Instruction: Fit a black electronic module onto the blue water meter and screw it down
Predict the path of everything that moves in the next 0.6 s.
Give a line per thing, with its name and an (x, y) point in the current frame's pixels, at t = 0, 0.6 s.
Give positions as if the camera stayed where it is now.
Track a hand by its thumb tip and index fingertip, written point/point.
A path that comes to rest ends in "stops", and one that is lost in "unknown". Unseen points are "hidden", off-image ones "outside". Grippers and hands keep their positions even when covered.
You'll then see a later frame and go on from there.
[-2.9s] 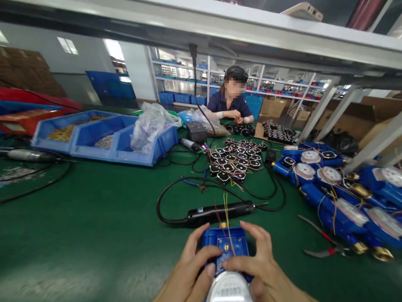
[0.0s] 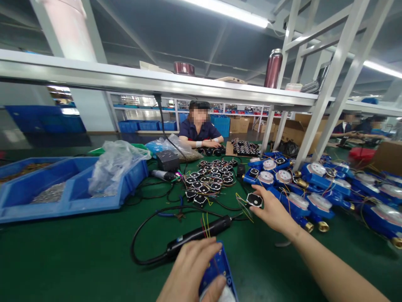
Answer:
blue water meter: (217, 278) (217, 301)
black electronic module with wires: (254, 200) (240, 230)
left hand: (215, 268)/(219, 242) (217, 237)/(222, 243)
right hand: (253, 208)/(252, 187) (241, 242)/(237, 213)

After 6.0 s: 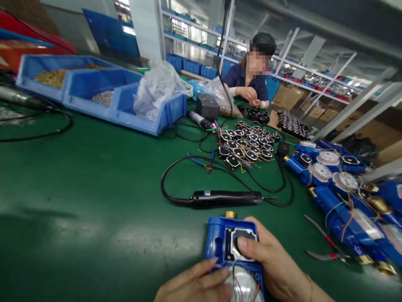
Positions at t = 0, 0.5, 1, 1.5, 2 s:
blue water meter: (236, 267) (230, 270) (228, 265) (231, 276) (232, 288)
black electronic module with wires: (244, 245) (241, 249) (241, 249) (238, 248) (236, 247)

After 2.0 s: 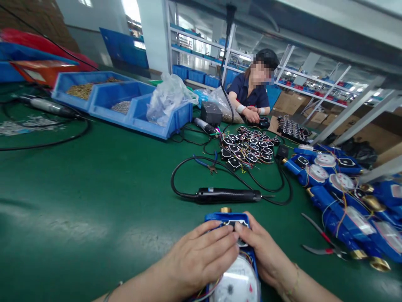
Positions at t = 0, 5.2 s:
left hand: (223, 259)/(238, 254) (216, 252)/(236, 248)

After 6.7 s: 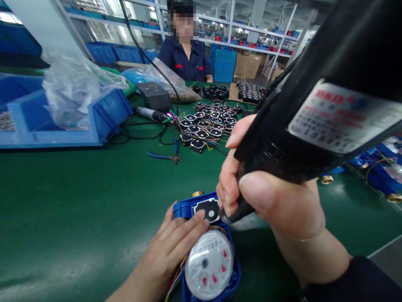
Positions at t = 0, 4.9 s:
black electronic module with wires: (207, 211) (205, 223)
left hand: (192, 246)/(207, 226) (180, 242)/(193, 224)

